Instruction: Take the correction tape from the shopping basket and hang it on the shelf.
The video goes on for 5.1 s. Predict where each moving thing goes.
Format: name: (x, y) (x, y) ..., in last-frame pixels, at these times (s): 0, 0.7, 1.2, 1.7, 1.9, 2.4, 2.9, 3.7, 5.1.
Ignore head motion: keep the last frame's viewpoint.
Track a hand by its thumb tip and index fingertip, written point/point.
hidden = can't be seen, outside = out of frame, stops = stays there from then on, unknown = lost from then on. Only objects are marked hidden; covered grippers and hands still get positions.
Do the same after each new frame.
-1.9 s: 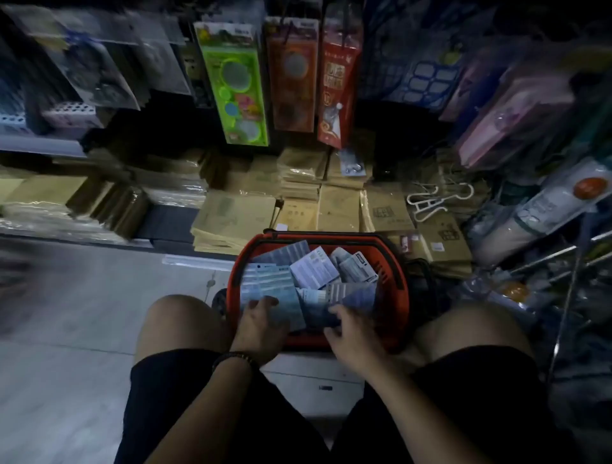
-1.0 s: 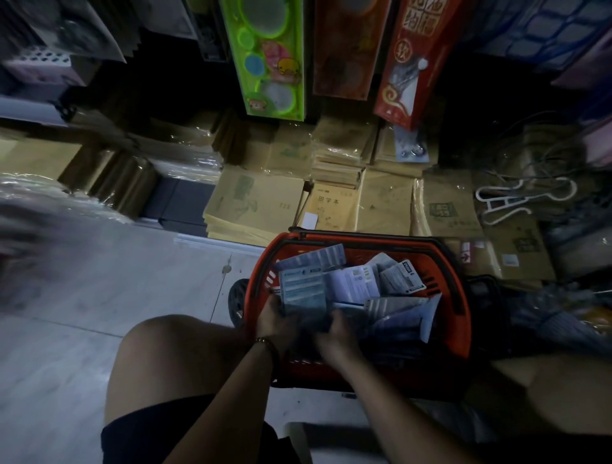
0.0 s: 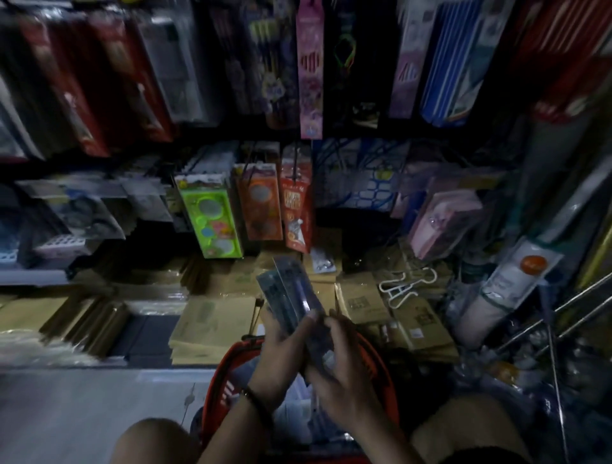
teal correction tape pack: (279, 306) (353, 148) outside outside outside outside outside outside outside
blue correction tape pack: (305, 304) (423, 117) outside outside outside outside outside outside hidden
left hand: (316, 315)/(309, 306) (375, 173)/(362, 152) outside outside outside outside outside outside (377, 161)/(374, 154)
right hand: (300, 354)/(312, 322) (387, 193)/(413, 121) outside outside outside outside outside outside (420, 143)/(421, 119)

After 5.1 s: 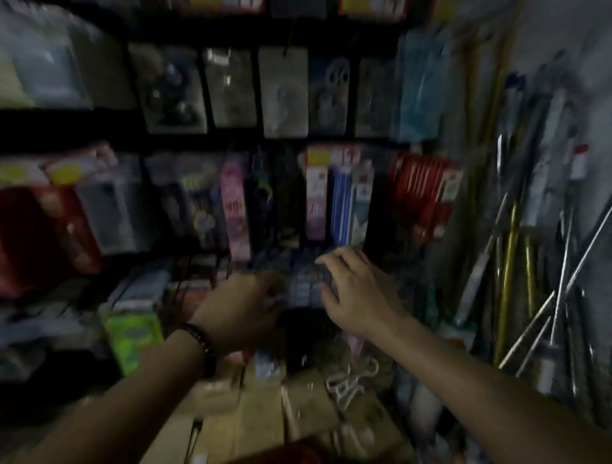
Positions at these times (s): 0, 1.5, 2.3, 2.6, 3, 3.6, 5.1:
blue correction tape pack: hidden outside outside outside outside (236, 357) (360, 96)
purple correction tape pack: hidden hidden outside outside outside (254, 400) outside
left hand: (285, 302)/(283, 294) outside outside outside outside (272, 376)/(262, 347) (356, 134)/(351, 124)
right hand: (319, 283)/(319, 262) outside outside outside outside (278, 393)/(284, 340) (433, 93)/(453, 35)

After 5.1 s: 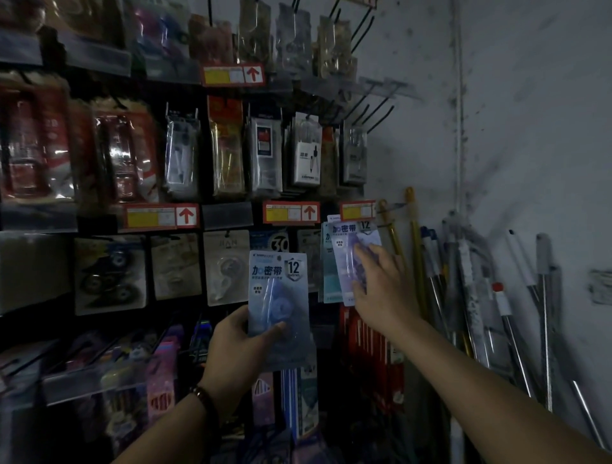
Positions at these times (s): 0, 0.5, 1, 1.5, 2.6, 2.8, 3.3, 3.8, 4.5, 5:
blue correction tape pack: (279, 309) (278, 311) (288, 306) (349, 284) (345, 262) (340, 270) stops
purple correction tape pack: (359, 262) (348, 266) (332, 246) (332, 246) hidden hidden hidden hidden hidden hidden
left hand: (286, 328)/(281, 316) (284, 328)/(279, 315) (287, 312)/(284, 299) (304, 325)/(298, 308) (233, 402)/(234, 399) outside outside unknown
right hand: (354, 277)/(358, 235) (352, 285)/(353, 246) (296, 334)/(308, 285) (339, 306)/(359, 254) (335, 308)/(344, 277) (295, 404)/(297, 378) outside outside outside outside

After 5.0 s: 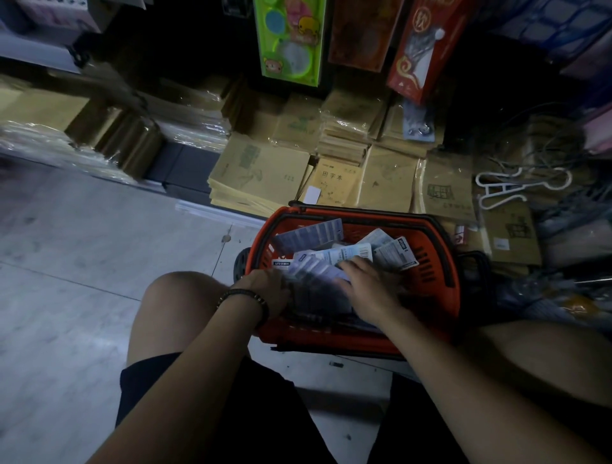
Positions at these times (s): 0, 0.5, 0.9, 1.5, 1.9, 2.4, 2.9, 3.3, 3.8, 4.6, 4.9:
purple correction tape pack: hidden hidden (291, 271) (371, 205) (432, 178) (552, 84) hidden hidden hidden hidden hidden
left hand: (289, 286)/(283, 286) (288, 284)/(281, 285) (279, 280)/(274, 280) (340, 288)/(320, 220) (365, 245)/(372, 220) (449, 155)/(469, 122) unknown
right hand: (337, 276)/(339, 263) (325, 296)/(314, 284) (304, 276)/(304, 265) (372, 204)/(369, 196) (434, 168)/(421, 156) (541, 86)/(528, 31) unknown

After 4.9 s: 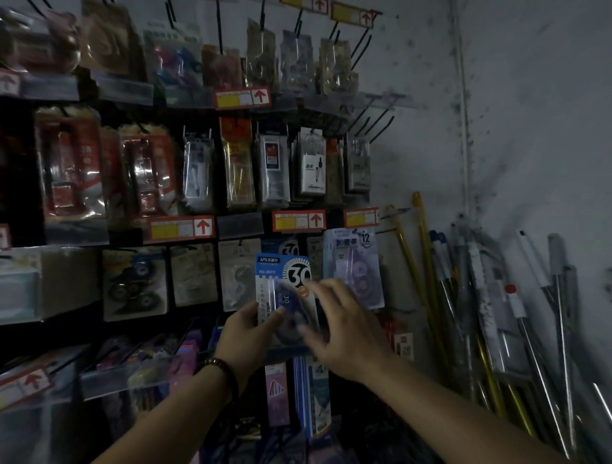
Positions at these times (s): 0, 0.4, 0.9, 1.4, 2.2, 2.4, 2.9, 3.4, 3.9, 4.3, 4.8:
dark blue correction tape pack marked 30: (286, 306) (292, 285) (296, 273) (292, 270) (290, 268) (294, 267) (289, 275) (292, 277) (286, 275) (279, 274) hidden
left hand: (282, 308)/(286, 305) (280, 311)/(280, 309) (262, 332)/(261, 332) (250, 339)/(249, 338) (241, 348)/(240, 347) (239, 351)/(237, 353) (235, 358)/(234, 360) (227, 366)/(226, 367) (230, 370)/(227, 371) (223, 402)/(221, 404) outside
right hand: (298, 321)/(306, 277) (290, 311)/(305, 264) (291, 296)/(306, 258) (292, 290)/(305, 255) (294, 285)/(305, 252) (297, 275)/(309, 248) (297, 295)/(306, 259) (294, 295)/(308, 259) (291, 293)/(299, 261) (287, 308)/(294, 283) outside

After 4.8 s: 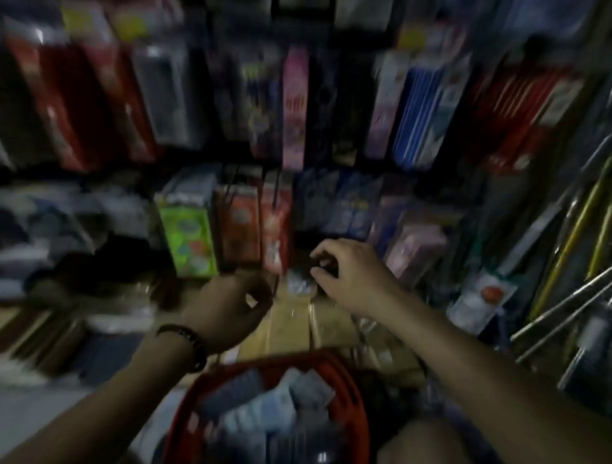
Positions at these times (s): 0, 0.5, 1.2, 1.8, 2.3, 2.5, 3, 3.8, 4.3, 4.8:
teal correction tape pack: hidden hidden hidden (283, 387) (254, 399) (261, 398) (306, 300) outside outside outside
blue correction tape pack: hidden hidden hidden hidden (228, 391) (227, 388) (260, 279) outside outside outside
left hand: (272, 296)/(272, 295) (250, 441)/(248, 440) (264, 455)/(262, 452) (277, 420)/(266, 405) (250, 414)/(250, 396) (251, 407)/(254, 393) (290, 307)/(289, 289) (437, 34)/outside outside outside
right hand: (313, 267)/(314, 258) (308, 450)/(308, 436) outside/(299, 456) (291, 405)/(295, 396) (253, 437)/(259, 397) (263, 435)/(269, 383) (299, 336)/(307, 270) (525, 38)/outside outside outside

